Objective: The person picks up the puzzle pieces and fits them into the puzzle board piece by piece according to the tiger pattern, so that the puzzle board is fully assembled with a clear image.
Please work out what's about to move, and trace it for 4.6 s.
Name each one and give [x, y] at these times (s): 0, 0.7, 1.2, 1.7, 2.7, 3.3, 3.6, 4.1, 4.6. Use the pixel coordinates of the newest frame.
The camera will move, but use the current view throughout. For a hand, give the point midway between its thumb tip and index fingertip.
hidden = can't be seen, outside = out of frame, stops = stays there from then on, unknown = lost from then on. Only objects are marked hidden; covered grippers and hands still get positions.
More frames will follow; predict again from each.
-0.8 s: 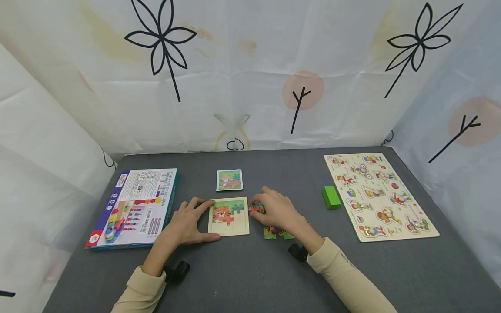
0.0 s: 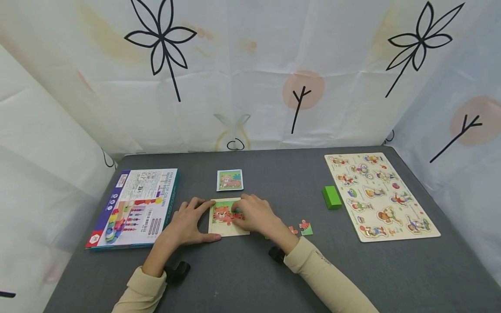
right hand: [231, 218] [233, 217] [232, 217] [233, 217] [247, 217] [265, 236] stops

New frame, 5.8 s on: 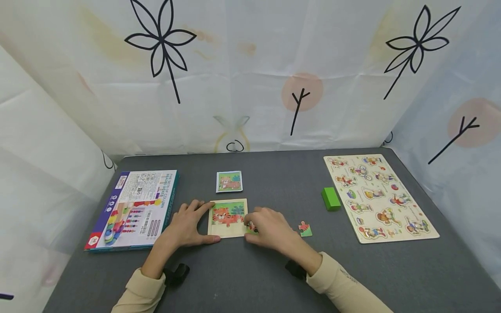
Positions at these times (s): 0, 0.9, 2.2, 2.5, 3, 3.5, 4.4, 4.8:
green corner puzzle piece with tiger front paw: [250, 228] [217, 227] stops
right hand: [245, 232] [213, 230] [214, 230] [214, 233] [215, 231] [215, 232] [234, 217] [264, 221]

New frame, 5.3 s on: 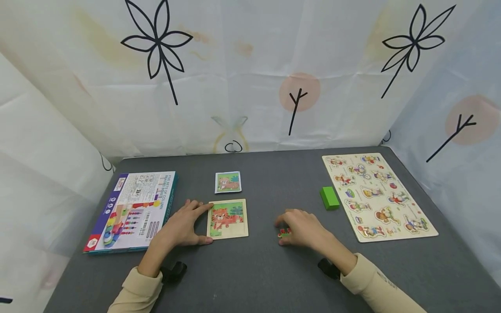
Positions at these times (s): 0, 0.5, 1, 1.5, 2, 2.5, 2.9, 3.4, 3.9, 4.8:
green edge puzzle piece with tiger legs: [285, 233] [285, 233] [281, 234] [269, 232] [249, 225] [229, 226] [227, 227] stops
right hand: [277, 237] [280, 239] [276, 238] [263, 237] [241, 230] [221, 232] [220, 233] [220, 232] [222, 231] [227, 225]

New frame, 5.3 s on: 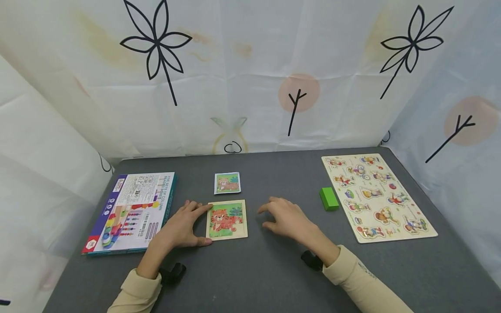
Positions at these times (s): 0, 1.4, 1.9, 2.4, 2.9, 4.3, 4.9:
green corner puzzle piece with tiger hind paw: hidden [303, 229] [301, 228] [291, 226] [270, 222] [237, 226] [236, 229]
right hand: [259, 222] [296, 235] [294, 233] [284, 229] [263, 225] [231, 232] [233, 234]

